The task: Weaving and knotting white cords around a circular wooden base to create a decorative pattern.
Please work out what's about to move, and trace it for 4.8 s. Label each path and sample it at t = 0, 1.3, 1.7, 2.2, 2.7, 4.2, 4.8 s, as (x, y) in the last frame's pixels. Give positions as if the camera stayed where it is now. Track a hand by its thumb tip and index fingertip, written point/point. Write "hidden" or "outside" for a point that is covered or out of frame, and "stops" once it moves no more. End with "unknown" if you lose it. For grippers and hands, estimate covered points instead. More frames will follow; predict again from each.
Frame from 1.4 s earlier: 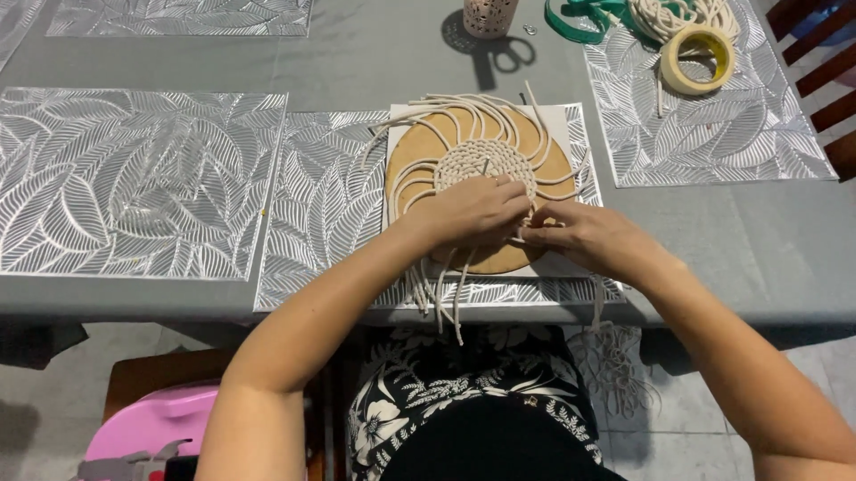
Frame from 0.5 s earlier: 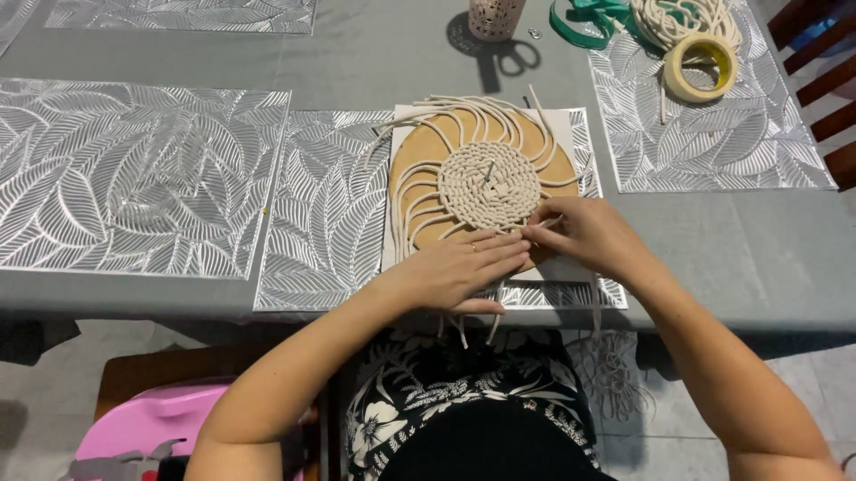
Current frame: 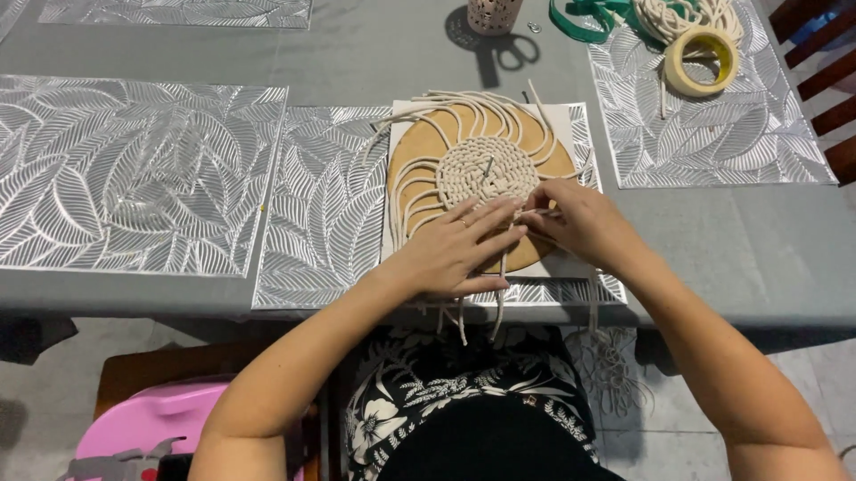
long white working cords: (542, 212) (608, 196) (698, 236) (574, 244) (562, 227) (571, 232) (573, 228)
left hand: (509, 296)/(528, 230) (514, 294)/(524, 224) (515, 295)/(521, 224) (516, 300)/(521, 226) (508, 301)/(523, 231) (552, 214)/(541, 213) (511, 247)/(516, 250)
right hand: (528, 222)/(533, 210) (616, 206)/(623, 226) (816, 273)/(822, 277) (591, 249)/(595, 214) (542, 227)/(544, 209) (565, 226)/(554, 226) (563, 234)/(548, 201)

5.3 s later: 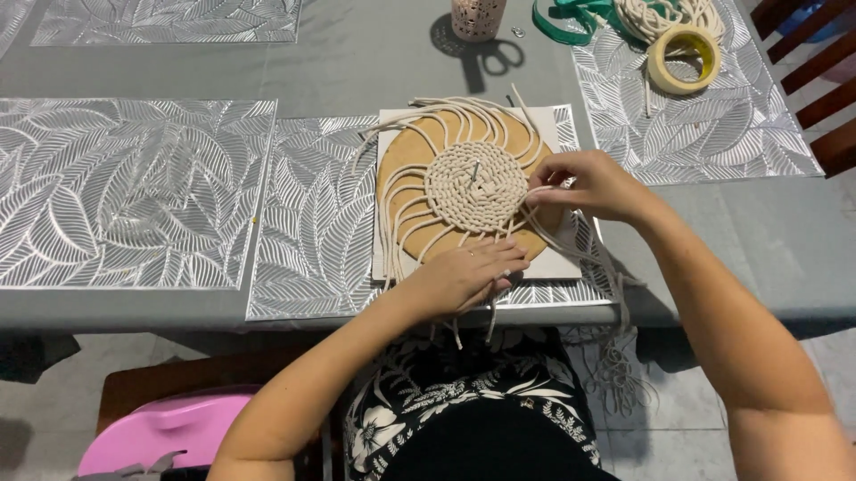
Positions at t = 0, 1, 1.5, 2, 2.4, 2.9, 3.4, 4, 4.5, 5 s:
long white working cords: (551, 191) (540, 200) (652, 259) (664, 250) (548, 225) (544, 197) (552, 170) (551, 169) (547, 179) (529, 261)
left hand: (509, 283)/(529, 263) (511, 297)/(525, 233) (513, 300)/(521, 228) (516, 306)/(522, 229) (514, 307)/(523, 230) (514, 308)/(523, 227) (511, 319)/(503, 236) (441, 291)/(393, 258) (431, 289)/(394, 260) (418, 282)/(394, 263)
right hand: (530, 202)/(533, 192) (532, 210)/(525, 200) (745, 304)/(711, 303) unknown

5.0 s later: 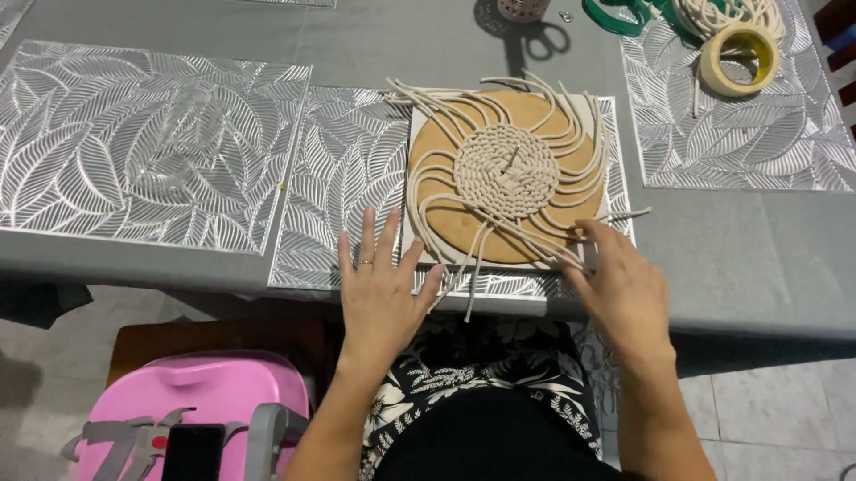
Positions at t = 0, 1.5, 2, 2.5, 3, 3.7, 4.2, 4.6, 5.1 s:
long white working cords: (558, 253) (510, 225) (512, 221) (510, 222) (511, 221) (518, 220) (523, 223) (526, 226) (530, 230)
left hand: (444, 264)/(420, 242) (491, 228)/(472, 218) (493, 226)/(479, 224) (498, 233)/(486, 230) (491, 202)/(487, 198) (487, 228)/(478, 218) (479, 224)/(470, 219) (476, 222)/(466, 220) (512, 220)/(509, 220)
right hand: (560, 265)/(578, 224) (511, 237)/(510, 222) (515, 239)/(508, 232) (512, 240)/(508, 233) (507, 244)/(508, 232) (508, 231)/(512, 210) (511, 232)/(514, 221) (536, 237)/(529, 228) (534, 255)/(535, 242)

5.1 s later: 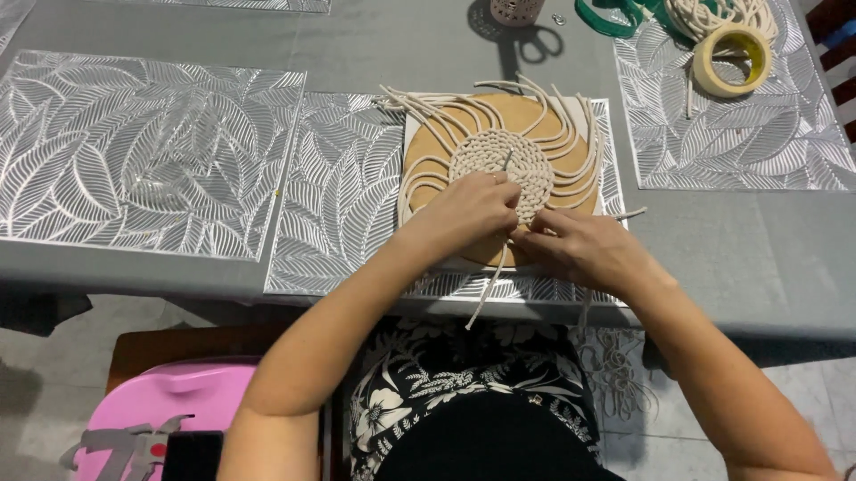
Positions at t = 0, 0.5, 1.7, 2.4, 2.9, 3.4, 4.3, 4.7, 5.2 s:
long white working cords: (524, 234) (529, 235) (538, 223) (547, 237) (542, 236) (539, 236) (545, 211) (547, 221) (555, 234)
left hand: (507, 224)/(504, 224) (503, 227)/(513, 210) (491, 301)/(510, 236) (533, 234)/(530, 225) (517, 220)/(532, 203) (519, 207)/(526, 204) (503, 295)/(517, 267) (511, 308)/(526, 231) (514, 298)/(526, 236)
right hand: (529, 259)/(530, 246) (530, 252)/(521, 241) (523, 232)/(526, 220) (550, 246)/(545, 242) (556, 253)/(540, 244) (548, 249)/(536, 241) (533, 221)/(537, 207) (526, 228)/(537, 227) (568, 241)/(563, 234)

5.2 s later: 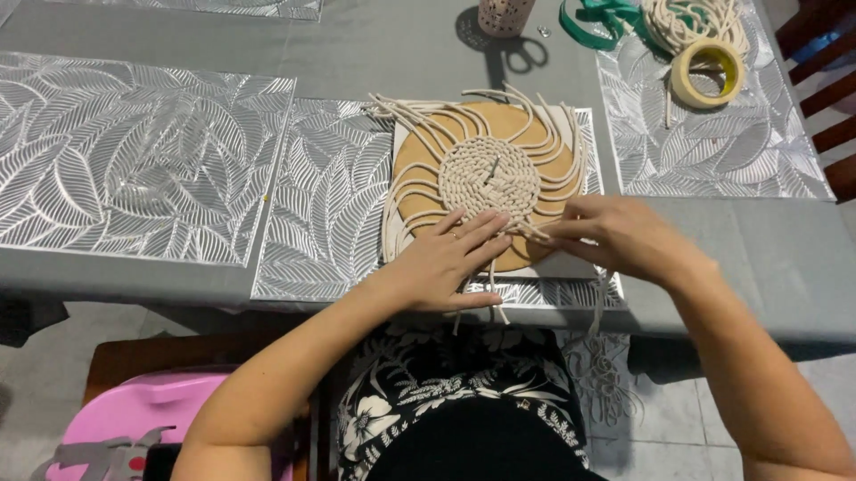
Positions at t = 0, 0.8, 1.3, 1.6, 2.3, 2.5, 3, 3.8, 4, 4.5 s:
long white working cords: (544, 237) (551, 236) (550, 230) (553, 217) (549, 203) (557, 208) (686, 205) (555, 228) (551, 222) (552, 209)
left hand: (504, 300)/(516, 238) (520, 222)/(521, 211) (521, 201)/(518, 210) (504, 269)/(518, 253) (515, 318)/(535, 229) (518, 308)/(531, 226) (519, 300)/(528, 225) unknown
right hand: (556, 243)/(552, 236) (557, 240)/(558, 240) (546, 238)/(549, 231) (537, 227)/(546, 215) (533, 214)/(539, 201) (539, 217)/(540, 217) (831, 158)/(833, 173) (544, 243)/(560, 224) (542, 230)/(552, 226) (532, 221)/(533, 203)

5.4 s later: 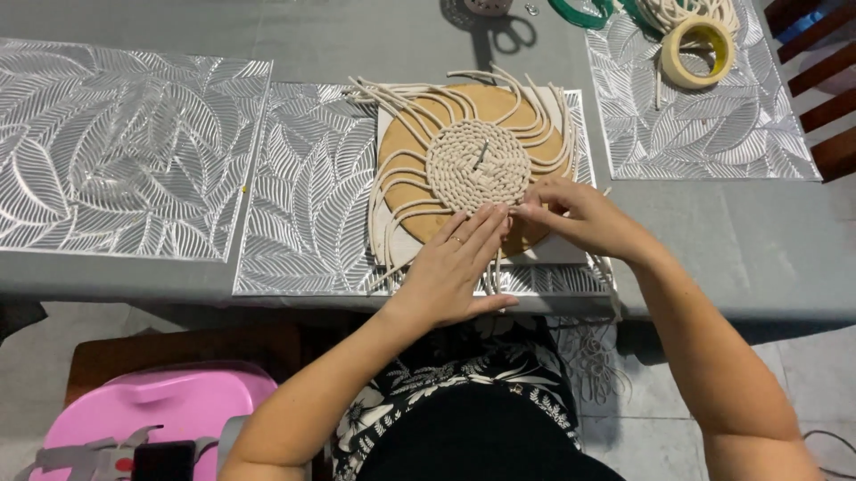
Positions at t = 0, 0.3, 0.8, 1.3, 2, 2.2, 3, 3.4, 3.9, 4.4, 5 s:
long white working cords: (539, 207) (595, 178) (562, 150) (555, 156) (534, 240) (529, 236) (468, 204) (472, 221) (472, 222) (474, 220) (474, 214)
left hand: (518, 305)/(508, 221) (519, 304)/(509, 216) (494, 320)/(453, 252) (484, 322)/(432, 246) (471, 319)/(419, 255) (449, 282)/(418, 239) (423, 194)/(417, 191) (420, 197)/(425, 186) (460, 205)/(449, 201) (460, 209)/(447, 210) (422, 185)/(413, 207)
right hand: (520, 212)/(533, 222) (600, 186)/(608, 184) (551, 137)/(562, 96) (544, 155)/(561, 120) (532, 255)/(553, 227) (520, 245)/(534, 233) (456, 209)/(454, 196) (481, 227)/(473, 224) (469, 236)/(468, 226) (471, 237)/(465, 224) (471, 230)/(467, 222)

